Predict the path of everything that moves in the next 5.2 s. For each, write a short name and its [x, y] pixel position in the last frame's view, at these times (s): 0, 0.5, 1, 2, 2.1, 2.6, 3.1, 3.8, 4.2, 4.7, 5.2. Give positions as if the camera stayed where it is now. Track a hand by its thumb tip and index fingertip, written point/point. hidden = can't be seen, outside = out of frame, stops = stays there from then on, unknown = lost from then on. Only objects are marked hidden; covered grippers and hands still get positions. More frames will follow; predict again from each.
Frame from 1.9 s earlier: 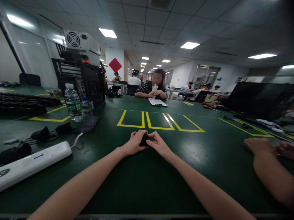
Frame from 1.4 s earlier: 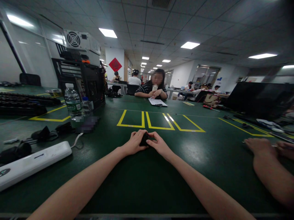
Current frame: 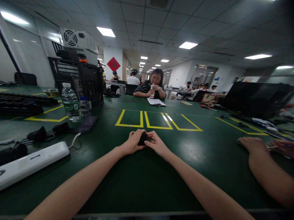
black computer mouse: [143, 139] [142, 138] [143, 139] [143, 139] [143, 139] [142, 139] [145, 137] [125, 152] [65, 168] [54, 171] [101, 152]
left hand: [146, 145]/[147, 132] [145, 145]/[147, 132] [146, 145]/[147, 132] [146, 145]/[147, 132] [145, 145]/[147, 132] [146, 145]/[147, 132] [146, 143]/[146, 131] [125, 162]/[127, 142] [70, 176]/[76, 154] [59, 178]/[67, 155] [105, 162]/[109, 141]
right hand: [146, 141]/[146, 135] [146, 140]/[146, 134] [146, 139]/[146, 134] [146, 139]/[146, 135] [146, 139]/[146, 134] [146, 139]/[146, 135] [150, 141]/[150, 135] [131, 161]/[129, 147] [62, 175]/[73, 160] [49, 178]/[64, 160] [103, 153]/[106, 145]

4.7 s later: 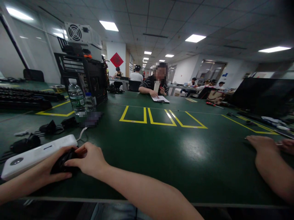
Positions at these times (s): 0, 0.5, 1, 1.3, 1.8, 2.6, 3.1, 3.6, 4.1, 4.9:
black computer mouse: [65, 162] [107, 146] [144, 139] [144, 138] [143, 136] stops
left hand: [70, 168]/[76, 148] [111, 155]/[114, 137] [148, 146]/[150, 130] [147, 145]/[150, 131] [146, 143]/[149, 129] stops
right hand: [61, 167]/[73, 152] [109, 147]/[112, 139] [148, 139]/[147, 133] [148, 140]/[147, 134] [147, 139]/[146, 133] [146, 136]/[146, 133] [146, 135]/[146, 132] [146, 135]/[146, 133] [146, 136]/[145, 133] [145, 137]/[146, 133]

